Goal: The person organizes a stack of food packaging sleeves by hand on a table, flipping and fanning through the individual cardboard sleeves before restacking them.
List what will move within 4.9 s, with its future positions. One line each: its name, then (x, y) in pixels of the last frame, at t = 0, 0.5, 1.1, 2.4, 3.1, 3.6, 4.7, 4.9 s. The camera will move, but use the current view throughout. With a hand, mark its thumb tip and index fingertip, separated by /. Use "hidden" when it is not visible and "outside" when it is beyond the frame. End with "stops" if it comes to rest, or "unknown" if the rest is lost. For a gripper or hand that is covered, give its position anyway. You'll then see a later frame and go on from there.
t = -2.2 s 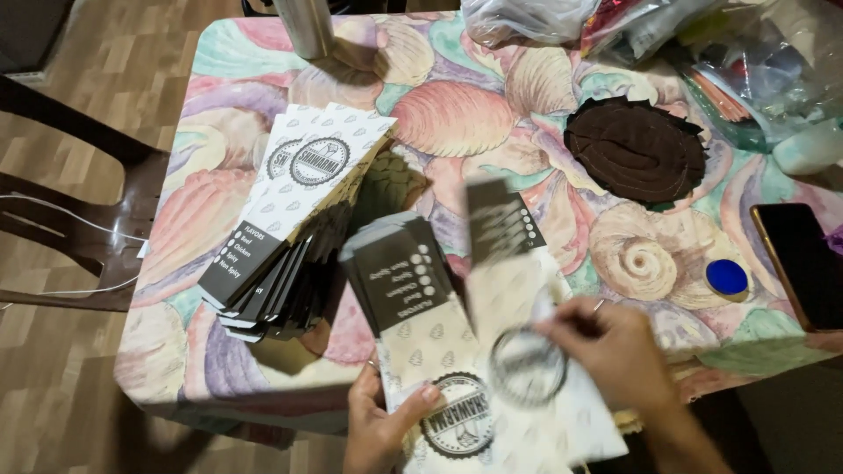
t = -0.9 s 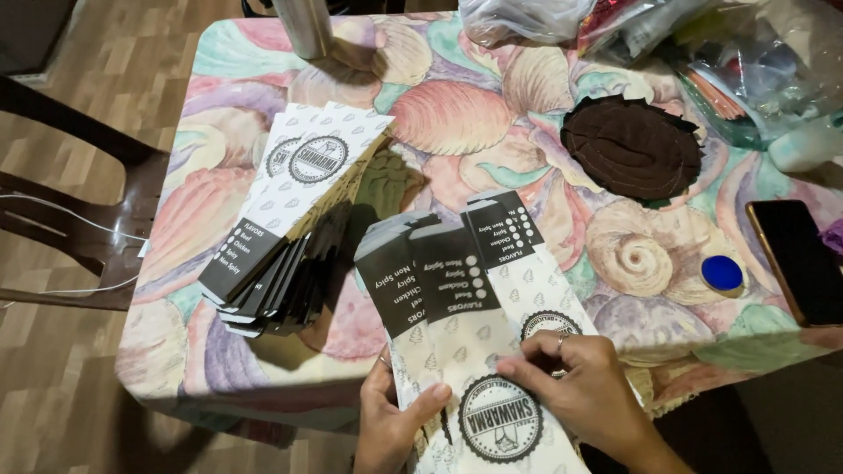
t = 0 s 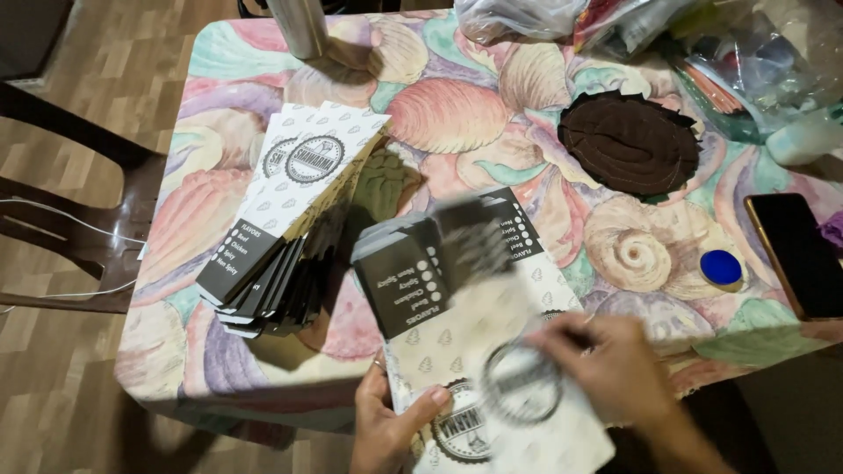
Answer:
stack of shawarma sleeves: (424, 349) (442, 351) (429, 349) (439, 352) (433, 350) stops
black and white shawarma sleeve: (511, 342) (541, 302) hidden hidden hidden hidden hidden hidden
left hand: (443, 390)/(425, 347) (447, 395)/(426, 343) (448, 385)/(429, 340) (447, 389)/(426, 343) (438, 392)/(417, 344) (426, 390)/(406, 347) (449, 380)/(429, 338) (436, 379)/(416, 340)
right hand: (536, 346)/(535, 347) (495, 382)/(510, 376) (511, 372)/(512, 370) (493, 393)/(511, 379) (522, 359)/(535, 353) (548, 328)/(565, 314) (508, 378)/(521, 381) (550, 340)/(550, 346)

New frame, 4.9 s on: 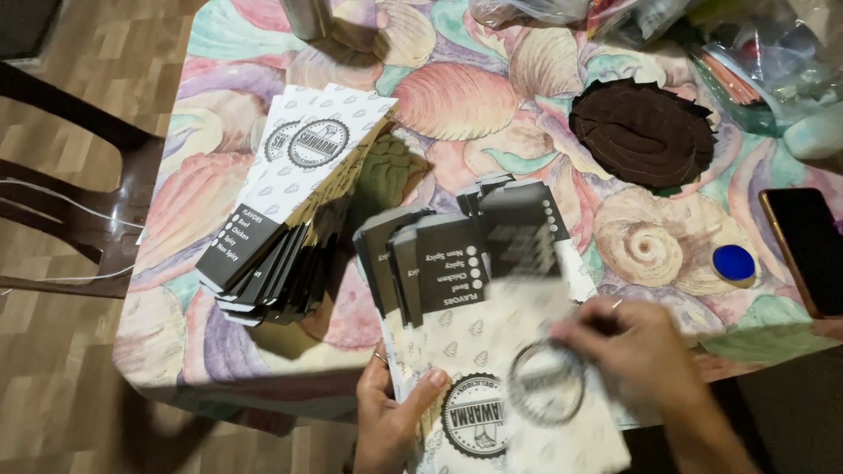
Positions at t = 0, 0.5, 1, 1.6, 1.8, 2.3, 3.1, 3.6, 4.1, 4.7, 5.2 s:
stack of shawarma sleeves: (437, 342) (437, 342) (434, 338) (450, 328) (447, 327) (436, 327) (438, 328) (449, 331) (449, 340) (441, 334) (428, 335)
left hand: (441, 371)/(421, 331) (441, 367)/(423, 329) (430, 361)/(413, 323) (447, 346)/(423, 303) (445, 349)/(418, 308) (453, 348)/(430, 304) (440, 346)/(416, 305) (463, 351)/(433, 303) (454, 354)/(426, 311) (463, 356)/(432, 308) (422, 358)/(397, 319)
right hand: (558, 333)/(559, 340) (506, 378)/(522, 373) (574, 299)/(605, 285) (569, 312)/(575, 314) (579, 298)/(609, 285) (529, 346)/(524, 350) (573, 317)/(572, 322) (515, 370)/(527, 367) (564, 310)/(587, 299) (533, 344)/(527, 349) (590, 293)/(596, 290)

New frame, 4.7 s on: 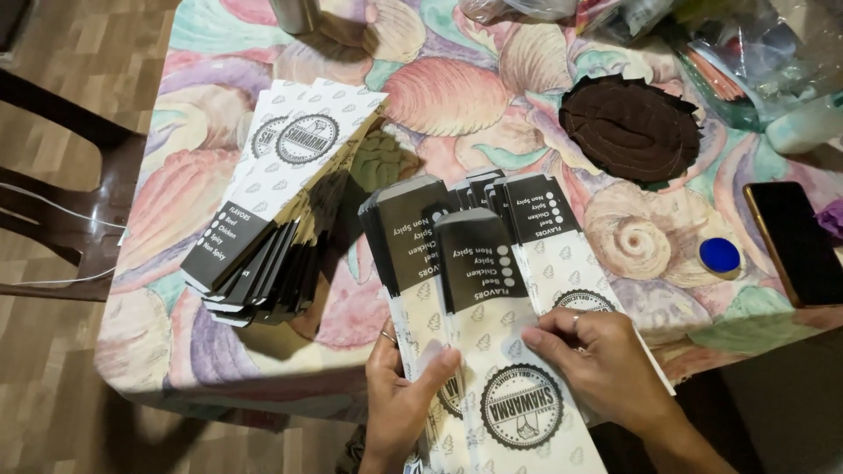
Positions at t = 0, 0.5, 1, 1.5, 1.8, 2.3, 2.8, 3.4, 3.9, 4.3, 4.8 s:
left hand: (457, 350)/(425, 304) (416, 354)/(390, 316) (453, 360)/(422, 309) (455, 364)/(428, 315) (443, 355)/(422, 308) (455, 357)/(428, 315) (436, 351)/(416, 316) (450, 352)/(426, 312) (427, 349)/(404, 310) (439, 353)/(399, 313) (455, 354)/(428, 311)
right hand: (526, 337)/(521, 342) (581, 285)/(587, 282) (538, 339)/(537, 333) (505, 369)/(521, 349) (540, 326)/(541, 326) (507, 361)/(525, 352) (572, 298)/(577, 300) (516, 346)/(528, 358) (571, 279)/(593, 279) (553, 314)/(558, 311) (500, 354)/(519, 348)

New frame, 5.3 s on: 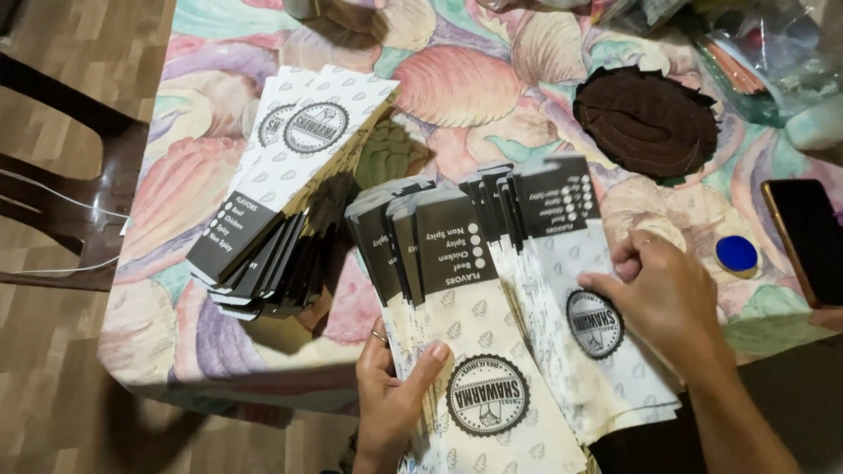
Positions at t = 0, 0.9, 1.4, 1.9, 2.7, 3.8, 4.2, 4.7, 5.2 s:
stack of shawarma sleeves: (454, 327) (454, 330) (455, 331) (457, 333) (452, 321) (465, 299) (463, 293) (470, 293) (461, 302)
left hand: (445, 342)/(411, 298) (449, 343)/(421, 302) (466, 347)/(440, 304) (452, 347)/(422, 301) (445, 346)/(419, 302) (459, 326)/(425, 289) (472, 307)/(434, 262) (463, 314)/(425, 269) (472, 322)/(434, 280)
right hand: (583, 282)/(611, 270) (581, 294)/(583, 295) (522, 348)/(532, 348) (573, 286)/(597, 275) (595, 286)/(604, 289) (577, 293)/(595, 278) (546, 304)/(556, 317) (557, 313)/(569, 300) (575, 303)/(570, 305)

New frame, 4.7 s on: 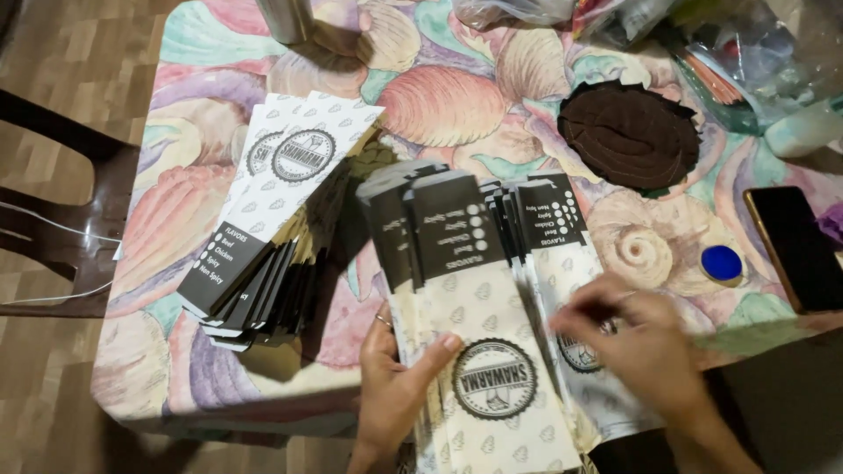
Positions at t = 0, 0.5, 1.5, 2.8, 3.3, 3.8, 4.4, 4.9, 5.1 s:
stack of shawarma sleeves: (461, 316) (453, 325) (441, 332) (466, 345) (455, 340) (462, 345) (464, 348) (450, 342) (449, 341)
left hand: (455, 339)/(417, 292) (464, 345)/(426, 303) (438, 353)/(382, 316) (478, 374)/(443, 317) (456, 366)/(423, 312) (463, 368)/(425, 312) (471, 376)/(435, 322) (452, 374)/(409, 320) (451, 376)/(421, 328)
right hand: (548, 333)/(559, 319) (565, 321)/(560, 323) (597, 301)/(598, 307) (521, 371)/(541, 365) (593, 308)/(601, 307) (529, 373)/(536, 378) (540, 363)/(554, 356) (594, 294)/(607, 299) (603, 292)/(606, 303)

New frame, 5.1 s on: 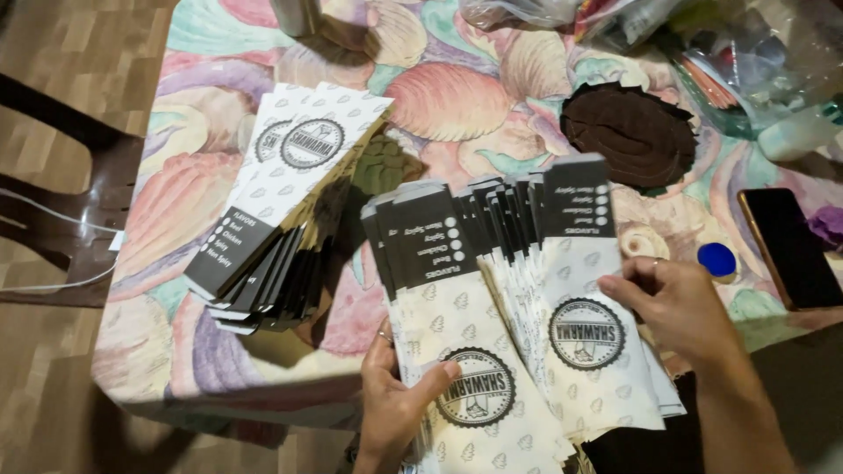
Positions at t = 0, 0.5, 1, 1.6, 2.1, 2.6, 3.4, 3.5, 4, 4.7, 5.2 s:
stack of shawarma sleeves: (454, 329) (451, 332) (466, 331) (474, 334) (455, 332) (458, 331) (451, 332) (452, 331) (466, 334) (454, 332) (444, 334)
left hand: (457, 363)/(427, 316) (454, 362)/(421, 308) (479, 366)/(443, 311) (481, 368)/(444, 313) (455, 356)/(424, 307) (470, 354)/(445, 307) (478, 362)/(443, 309) (476, 362)/(446, 314) (462, 358)/(433, 314) (446, 352)/(417, 310) (468, 361)/(436, 313)
right hand: (605, 285)/(607, 297) (615, 287)/(618, 266) (519, 369)/(533, 364) (562, 342)/(577, 327) (604, 313)/(613, 311) (536, 359)/(562, 374) (533, 364)/(549, 373) (541, 356)/(565, 378) (568, 336)/(579, 324) (591, 311)/(616, 308) (559, 344)/(553, 337)

